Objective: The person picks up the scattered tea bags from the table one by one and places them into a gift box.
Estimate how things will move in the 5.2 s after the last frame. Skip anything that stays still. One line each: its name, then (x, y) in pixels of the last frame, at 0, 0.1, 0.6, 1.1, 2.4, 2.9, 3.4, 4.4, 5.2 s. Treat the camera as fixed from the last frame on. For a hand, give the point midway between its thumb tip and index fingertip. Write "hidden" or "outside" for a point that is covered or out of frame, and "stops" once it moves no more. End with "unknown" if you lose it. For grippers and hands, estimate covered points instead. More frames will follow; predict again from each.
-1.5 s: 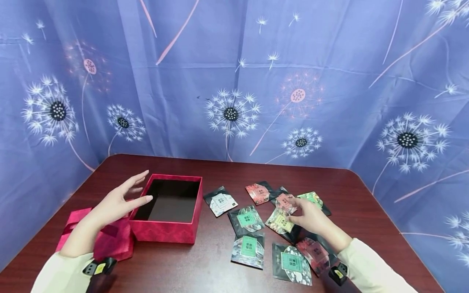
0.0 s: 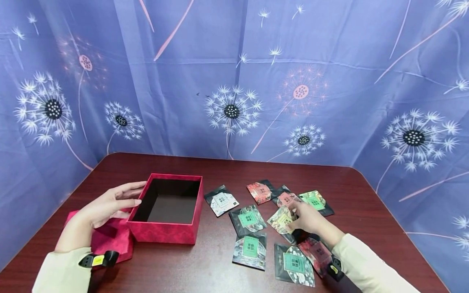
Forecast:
yellow and black tea bag: (284, 222) (284, 222) (287, 225) (290, 225) (286, 209) (280, 199) (268, 193) (230, 178) (187, 189)
right hand: (290, 220) (291, 219) (297, 219) (301, 217) (300, 202) (295, 193) (283, 186) (246, 171) (202, 181)

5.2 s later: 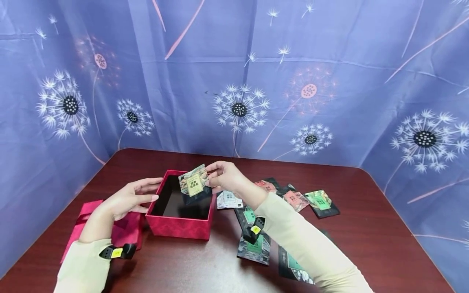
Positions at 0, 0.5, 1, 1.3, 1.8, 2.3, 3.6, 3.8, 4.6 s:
yellow and black tea bag: (195, 185) (182, 192) (181, 196) (179, 199) (177, 201) (186, 210) stops
right hand: (209, 177) (194, 185) (191, 189) (188, 193) (185, 197) (190, 192) (289, 181) (301, 187) (327, 204)

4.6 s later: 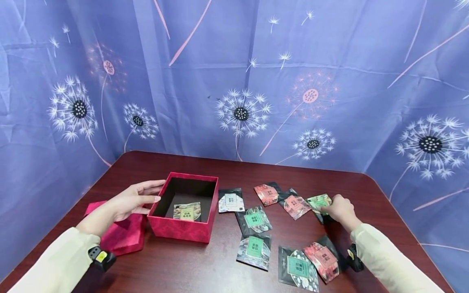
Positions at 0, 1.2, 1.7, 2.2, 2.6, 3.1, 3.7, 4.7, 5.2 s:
light green and black tea bag: (322, 207) hidden hidden hidden (320, 198) (292, 196) (260, 190) (211, 182) (196, 193)

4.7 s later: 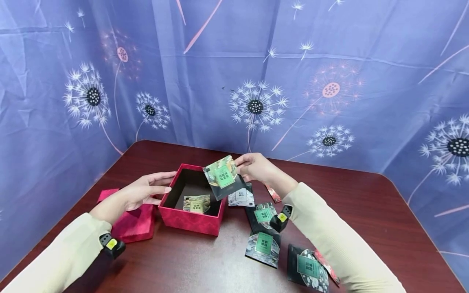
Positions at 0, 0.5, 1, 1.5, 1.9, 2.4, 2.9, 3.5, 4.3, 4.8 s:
light green and black tea bag: (224, 177) (207, 187) (199, 194) (191, 202) (188, 205) (188, 205) (192, 207) stops
right hand: (238, 169) (220, 178) (209, 185) (199, 195) (196, 199) (194, 199) (210, 194) (244, 197) (283, 221) (305, 241)

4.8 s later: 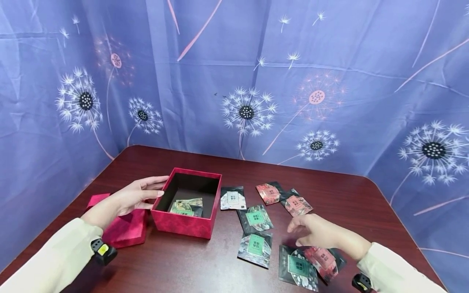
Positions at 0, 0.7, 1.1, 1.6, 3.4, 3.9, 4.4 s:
red and black tea bag: (324, 262) (323, 262) (324, 264) (334, 274) (335, 261) (322, 246) (307, 230)
right hand: (295, 240) (317, 257) (320, 259) (326, 260) (342, 247) (332, 237) unknown

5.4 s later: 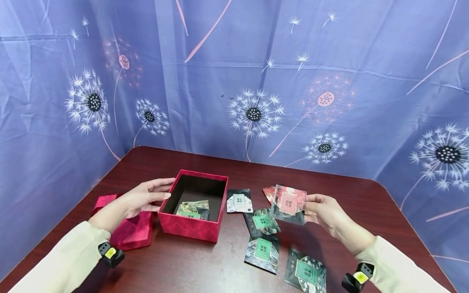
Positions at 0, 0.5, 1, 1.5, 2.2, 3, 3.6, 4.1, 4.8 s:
red and black tea bag: (289, 204) (272, 191) (251, 183) (230, 182) (203, 190) (190, 193) (185, 200) (192, 204) (192, 204)
right hand: (303, 205) (288, 191) (268, 182) (247, 179) (217, 184) (200, 188) (196, 189) (195, 187) (230, 165)

